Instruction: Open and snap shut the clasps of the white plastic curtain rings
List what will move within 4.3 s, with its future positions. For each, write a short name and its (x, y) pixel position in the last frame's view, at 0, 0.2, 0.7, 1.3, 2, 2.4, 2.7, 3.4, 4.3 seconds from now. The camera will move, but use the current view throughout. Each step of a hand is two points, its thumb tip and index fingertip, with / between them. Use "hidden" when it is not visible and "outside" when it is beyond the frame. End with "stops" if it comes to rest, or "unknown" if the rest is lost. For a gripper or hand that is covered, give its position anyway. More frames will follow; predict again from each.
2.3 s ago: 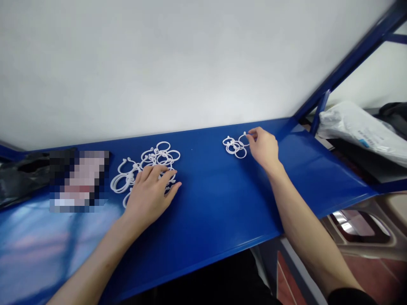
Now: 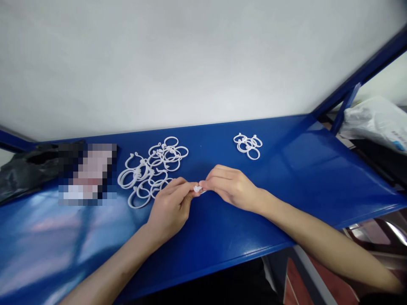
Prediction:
white plastic curtain ring: (197, 189) (196, 190) (222, 158) (257, 143) hidden hidden hidden hidden hidden
white plastic curtain ring: (182, 152) (182, 152) (182, 152) (182, 153) (207, 180) (208, 187) (205, 185) (203, 191) (253, 137)
left hand: (192, 187)/(200, 190) (191, 186)/(199, 189) (193, 179)/(193, 167) (187, 161)/(183, 156) (202, 179)/(201, 180) (202, 176)/(203, 178) (198, 175)/(198, 171) (200, 182)/(204, 180) (178, 166)/(179, 165)
right hand: (206, 187)/(202, 192) (208, 188)/(199, 190) (226, 152)/(223, 153) (261, 145)/(261, 144) (210, 175)/(210, 169) (209, 180)/(207, 178) (208, 185)/(202, 177) (210, 189)/(206, 191) (256, 136)/(252, 135)

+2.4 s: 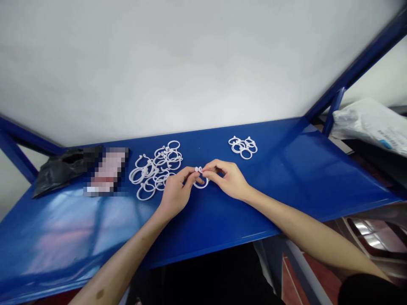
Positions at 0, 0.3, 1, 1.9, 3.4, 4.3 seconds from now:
white plastic curtain ring: (201, 179) (198, 177) (196, 180) (244, 138) (243, 137) hidden
white plastic curtain ring: hidden hidden hidden hidden (201, 170) (225, 154)
left hand: (198, 172)/(200, 174) (194, 170)/(196, 168) (196, 176)/(200, 175) (179, 165)/(180, 165) (192, 169)/(198, 166) (193, 170)/(191, 160)
right hand: (202, 174)/(202, 173) (202, 178)/(198, 172) (204, 182)/(201, 183) (248, 138)/(245, 137) (205, 171)/(203, 166) (226, 148)/(225, 149)

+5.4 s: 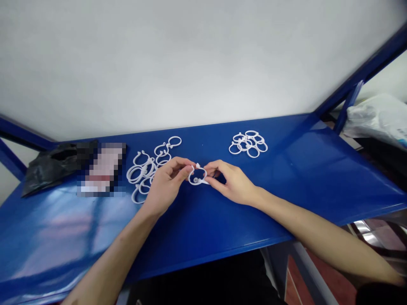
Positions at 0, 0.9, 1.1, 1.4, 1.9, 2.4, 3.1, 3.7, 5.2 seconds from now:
white plastic curtain ring: (198, 175) (207, 170) (205, 169) (203, 177) (203, 180) (201, 181) (251, 145) hidden hidden
white plastic curtain ring: hidden (183, 167) (183, 167) (183, 167) (183, 167) (183, 167) (183, 164) (198, 164) (213, 166)
left hand: (193, 166)/(192, 166) (177, 162)/(173, 153) (193, 168)/(192, 164) (197, 173)/(200, 176) (196, 175)/(197, 178) (198, 178)/(199, 184) (185, 170)/(187, 171) (195, 173)/(200, 173) (197, 172)/(199, 165)
right hand: (205, 180)/(203, 172) (212, 168)/(207, 163) (213, 169)/(205, 162) (208, 178)/(205, 177) (209, 179)/(204, 181) (207, 183)/(201, 187) (250, 145)/(250, 143) (223, 155)/(223, 152) (217, 165)/(210, 163)

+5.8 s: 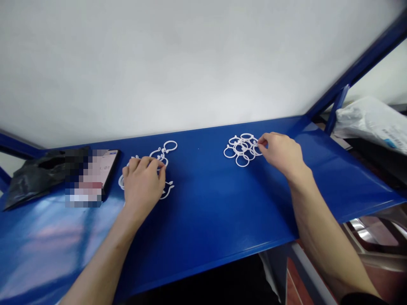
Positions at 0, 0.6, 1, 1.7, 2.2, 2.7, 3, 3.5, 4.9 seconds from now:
white plastic curtain ring: hidden (178, 161) (199, 176) (200, 184) (204, 172) (253, 143) (254, 143) hidden hidden
white plastic curtain ring: (170, 146) (170, 146) (170, 146) (170, 146) (170, 146) (170, 146) (171, 147) (206, 175) (200, 187)
left hand: (164, 167)/(163, 169) (180, 171)/(181, 171) (201, 187)/(204, 188) (192, 179)/(198, 185) (192, 176)/(194, 173) (180, 166)/(174, 152) (175, 157)/(172, 150) (199, 183)/(205, 184) (194, 182)/(199, 191)
right hand: (260, 145)/(259, 146) (238, 147)/(238, 144) (202, 179)/(204, 177) (204, 183)/(201, 184) (204, 178)/(200, 175) (253, 138)/(249, 140) (253, 135)/(248, 138) (208, 174)/(201, 165) (206, 185)/(204, 190)

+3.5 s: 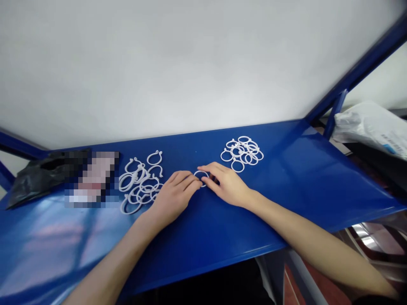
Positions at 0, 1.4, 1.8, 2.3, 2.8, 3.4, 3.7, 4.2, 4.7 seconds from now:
white plastic curtain ring: (202, 178) (193, 190) (196, 182) (245, 143) hidden hidden hidden hidden hidden
white plastic curtain ring: (155, 158) (155, 158) (155, 158) (155, 158) (171, 161) (192, 180) (195, 179) (194, 186) (219, 165)
left hand: (195, 186)/(201, 187) (190, 185)/(194, 193) (193, 179)/(192, 178) (172, 167)/(165, 163) (172, 167)/(176, 167) (193, 178)/(195, 181) (192, 177)/(194, 177) (192, 185)/(200, 185) (172, 167)/(169, 160)
right hand: (204, 177)/(197, 168) (201, 188)/(200, 193) (201, 180)/(197, 177) (245, 138)/(244, 138) (233, 144)/(233, 143) (198, 185)/(195, 179) (203, 180)/(196, 174) (202, 188)/(197, 189) (220, 159)/(217, 160)

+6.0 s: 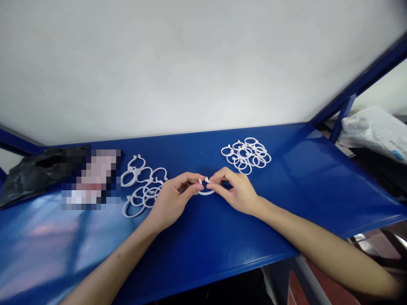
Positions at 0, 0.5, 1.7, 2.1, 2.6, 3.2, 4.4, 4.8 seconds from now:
white plastic curtain ring: (205, 186) (204, 188) (204, 187) (245, 145) hidden hidden hidden hidden
white plastic curtain ring: (137, 164) (137, 164) (137, 164) (139, 162) (142, 160) (205, 180) (245, 139) (247, 141)
left hand: (203, 184)/(204, 180) (202, 186)/(208, 179) (201, 185)/(212, 178) (155, 159)/(153, 162) (149, 160)/(149, 162) (201, 180)/(201, 177) (150, 163)/(147, 159) (146, 166)/(138, 162)
right hand: (209, 187)/(211, 182) (212, 188)/(205, 188) (211, 187)/(205, 187) (242, 143)/(240, 140) (237, 145)/(235, 142) (210, 182)/(207, 176) (249, 136)/(246, 135) (250, 136)/(247, 137)

